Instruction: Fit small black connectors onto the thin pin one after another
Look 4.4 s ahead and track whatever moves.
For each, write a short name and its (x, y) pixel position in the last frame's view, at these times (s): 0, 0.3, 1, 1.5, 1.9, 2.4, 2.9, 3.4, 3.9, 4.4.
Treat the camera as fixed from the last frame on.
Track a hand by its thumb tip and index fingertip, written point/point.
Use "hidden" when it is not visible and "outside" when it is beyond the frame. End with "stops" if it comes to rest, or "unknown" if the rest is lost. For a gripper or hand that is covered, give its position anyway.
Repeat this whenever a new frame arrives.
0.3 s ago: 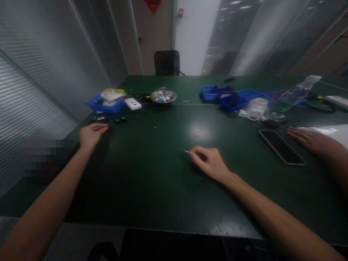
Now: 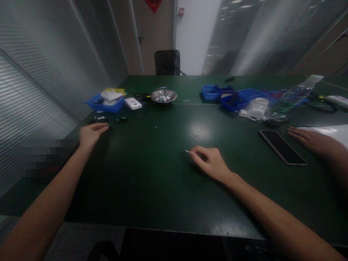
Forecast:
thin metal pin tool: (189, 152) (189, 152) (189, 153) (189, 154) (186, 158) (184, 164) (183, 165) (181, 164) (191, 148) (190, 150)
small black connector: (108, 128) (108, 128) (108, 127) (115, 129) (174, 158) (172, 164) (170, 165) (170, 165) (183, 204) (126, 133)
left hand: (109, 128)/(105, 124) (109, 129)/(105, 126) (108, 133)/(108, 128) (114, 131)/(117, 128) (167, 161)/(175, 158) (173, 169)/(180, 156) (173, 169)/(179, 158) (173, 168)/(179, 161) (181, 207)/(190, 207) (125, 137)/(129, 131)
right hand: (192, 154)/(191, 157) (192, 154)/(191, 157) (192, 155)/(190, 158) (192, 156)/(190, 158) (189, 160)/(188, 161) (188, 166)/(187, 167) (187, 168)/(185, 168) (185, 166)/(184, 168) (193, 151)/(192, 155) (192, 152)/(192, 156)

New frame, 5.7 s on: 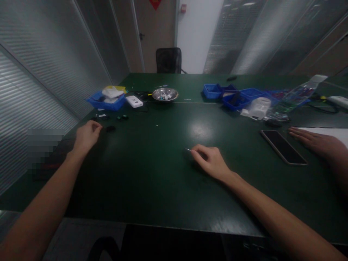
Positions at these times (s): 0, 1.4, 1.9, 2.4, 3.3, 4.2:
thin metal pin tool: (190, 150) (190, 151) (189, 151) (185, 160) (179, 157) (185, 154)
small black connector: (110, 129) (110, 128) (118, 128) (169, 165) (168, 166) (125, 136)
left hand: (103, 128)/(100, 127) (111, 129)/(108, 125) (120, 129)/(118, 126) (172, 168)/(175, 165) (173, 170)/(175, 166) (127, 141)/(128, 135)
right hand: (193, 153)/(192, 156) (192, 153)/(192, 157) (192, 153)/(191, 157) (189, 164)/(188, 164) (182, 161)/(181, 162) (189, 156)/(188, 158)

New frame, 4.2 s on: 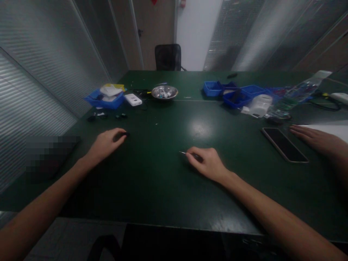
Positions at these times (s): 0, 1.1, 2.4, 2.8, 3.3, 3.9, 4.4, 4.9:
thin metal pin tool: (185, 153) (184, 153) (184, 154) (184, 154) (184, 154) (184, 155) (185, 162) (183, 162)
small black connector: (123, 136) (111, 130) (112, 130) (112, 130) (112, 131) (120, 134) (171, 159) (172, 163)
left hand: (125, 140)/(126, 134) (105, 128)/(105, 125) (110, 131)/(109, 127) (111, 131)/(108, 128) (112, 132)/(110, 127) (120, 135)/(119, 128) (175, 163)/(182, 153) (176, 167)/(183, 151)
right hand: (188, 156)/(187, 158) (188, 156)/(187, 158) (188, 157)/(187, 158) (188, 157)/(187, 159) (188, 157)/(187, 158) (187, 158)/(187, 159) (189, 165)/(187, 166) (187, 165)/(187, 167)

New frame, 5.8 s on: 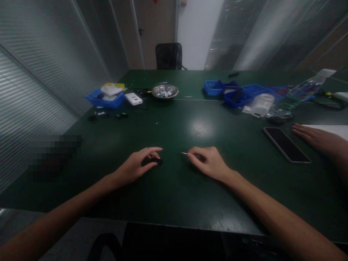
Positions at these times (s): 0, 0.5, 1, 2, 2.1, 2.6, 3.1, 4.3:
small black connector: (156, 161) (114, 125) stops
left hand: (155, 165)/(162, 149) (117, 127)/(112, 117) (106, 130)/(110, 127) (107, 130)/(105, 131) (107, 129)/(104, 129) (108, 125)/(105, 123) stops

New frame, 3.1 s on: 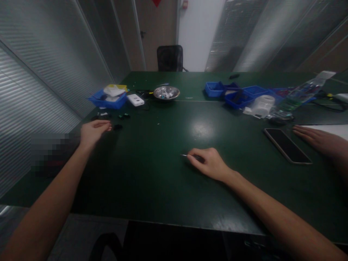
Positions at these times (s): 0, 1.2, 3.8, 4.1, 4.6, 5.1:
left hand: (112, 125)/(110, 122) (112, 126)/(111, 122) (116, 127)/(116, 124) (115, 130)/(118, 125) (121, 132)/(121, 122) (122, 128)/(121, 123)

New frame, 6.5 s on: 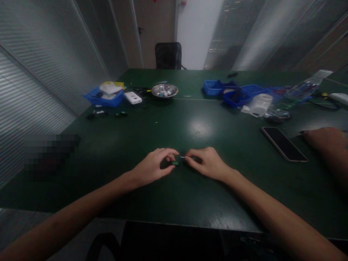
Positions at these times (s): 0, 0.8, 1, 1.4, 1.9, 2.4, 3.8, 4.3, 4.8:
thin metal pin tool: (184, 157) (182, 164) (182, 164) (182, 163) (178, 162) (187, 149) (186, 151) stops
small black connector: (171, 163) (170, 164) (170, 164) (170, 164) (170, 164) (175, 172) (112, 127) stops
left hand: (173, 168)/(179, 156) (174, 168)/(177, 165) (174, 168)/(177, 165) (174, 168)/(176, 165) (174, 168)/(174, 166) (174, 181)/(180, 175) (105, 127)/(101, 127) (106, 124)/(103, 120) (112, 125)/(110, 121)
right hand: (187, 160)/(186, 161) (187, 166)/(186, 166) (187, 167)/(186, 167) (186, 166)/(187, 167) (182, 165)/(181, 165) (190, 151)/(189, 154) (189, 154)/(188, 156) stops

